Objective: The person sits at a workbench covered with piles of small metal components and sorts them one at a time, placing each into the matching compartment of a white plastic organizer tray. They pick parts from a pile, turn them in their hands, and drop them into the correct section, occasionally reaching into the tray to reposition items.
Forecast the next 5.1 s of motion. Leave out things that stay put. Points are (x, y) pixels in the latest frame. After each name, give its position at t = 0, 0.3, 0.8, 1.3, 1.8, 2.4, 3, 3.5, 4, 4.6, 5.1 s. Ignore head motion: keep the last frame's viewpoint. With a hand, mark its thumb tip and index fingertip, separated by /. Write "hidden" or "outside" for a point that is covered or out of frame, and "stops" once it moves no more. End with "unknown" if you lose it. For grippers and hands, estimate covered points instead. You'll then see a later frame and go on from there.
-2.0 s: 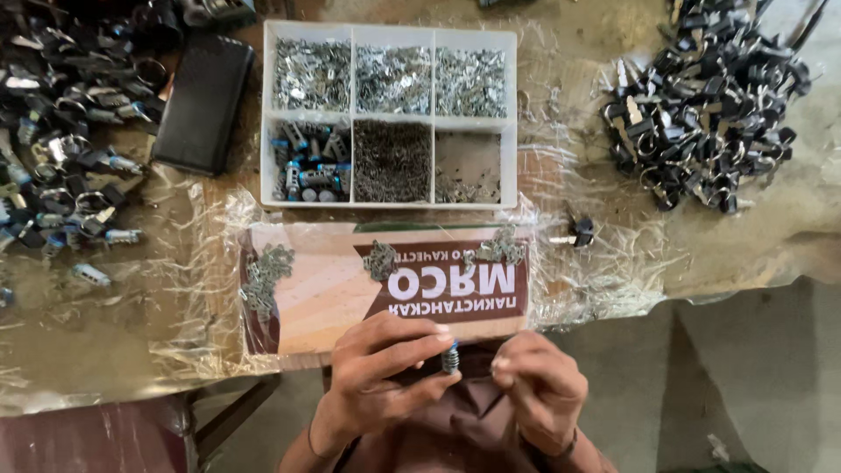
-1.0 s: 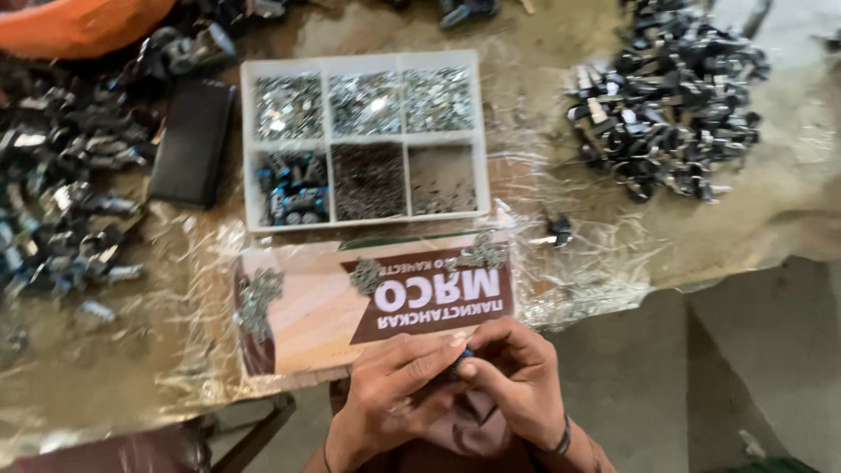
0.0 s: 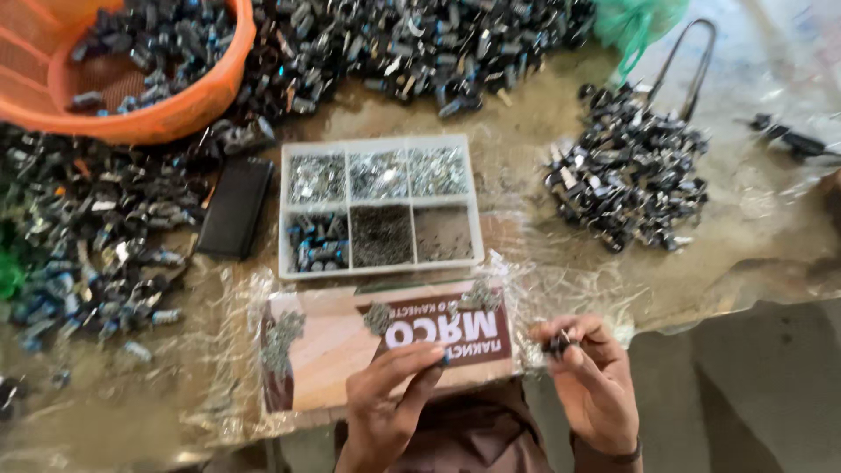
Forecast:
small lock cylinder with blue band: (444, 356) (437, 377) (427, 389) (323, 356) (366, 359) (379, 374) (371, 366) (366, 362) (339, 333) (350, 344) (376, 353)
black-headed keys on a ring: (557, 344) (498, 369) (478, 379) (512, 326) (463, 345) (452, 368) (433, 359) (421, 357) (438, 328) (421, 341) (419, 352)
left hand: (433, 370)/(435, 352) (431, 387)/(432, 369) (417, 393)/(417, 380) (317, 360)/(316, 345) (358, 361)/(360, 348) (373, 374)/(374, 362) (357, 366)/(358, 359) (354, 358)/(351, 353) (337, 344)/(334, 327) (339, 344)/(341, 334) (357, 348)/(355, 342)
right hand: (570, 353)/(570, 339) (489, 380)/(492, 361) (453, 385)/(446, 370) (502, 336)/(493, 319) (447, 356)/(441, 337) (432, 376)/(431, 361) (404, 362)/(403, 353) (394, 360)/(391, 349) (425, 333)/(422, 312) (403, 347)/(401, 328) (395, 358)/(391, 345)

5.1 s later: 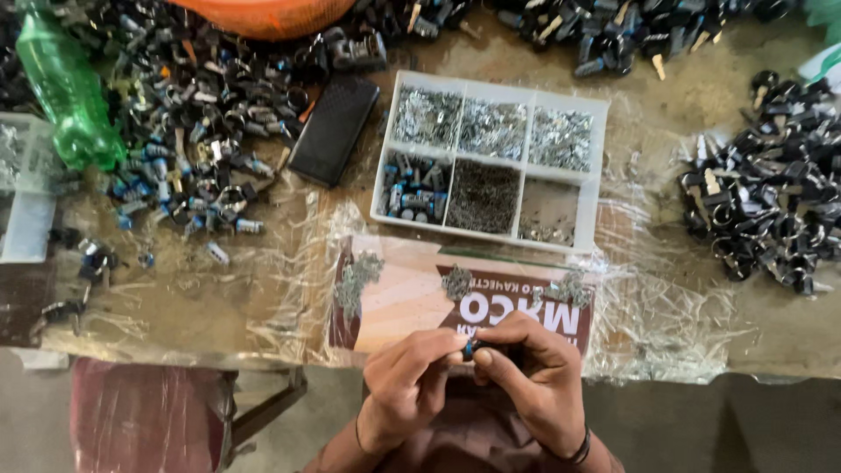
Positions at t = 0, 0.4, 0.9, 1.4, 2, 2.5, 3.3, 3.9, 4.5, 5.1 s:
black-headed keys on a ring: hidden hidden hidden hidden (639, 223) (581, 290) (743, 226) (734, 183) (715, 217) (715, 217)
left hand: (453, 342)/(453, 336) (465, 351)/(465, 334) (421, 330)/(402, 306) (445, 258)/(434, 234) (563, 256)/(571, 212) (565, 292)/(573, 270) (485, 185)/(498, 150) (509, 103)/(497, 89) (475, 112)/(472, 84) (458, 152)/(464, 122)
right hand: (482, 357)/(481, 343) (488, 354)/(490, 337) (648, 174)/(679, 127) (804, 69)/outside (659, 221)/(663, 206) (580, 305)/(584, 282) (732, 234)/(750, 215) (748, 189)/(755, 180) (548, 191)/(564, 158) (541, 226)/(545, 208)

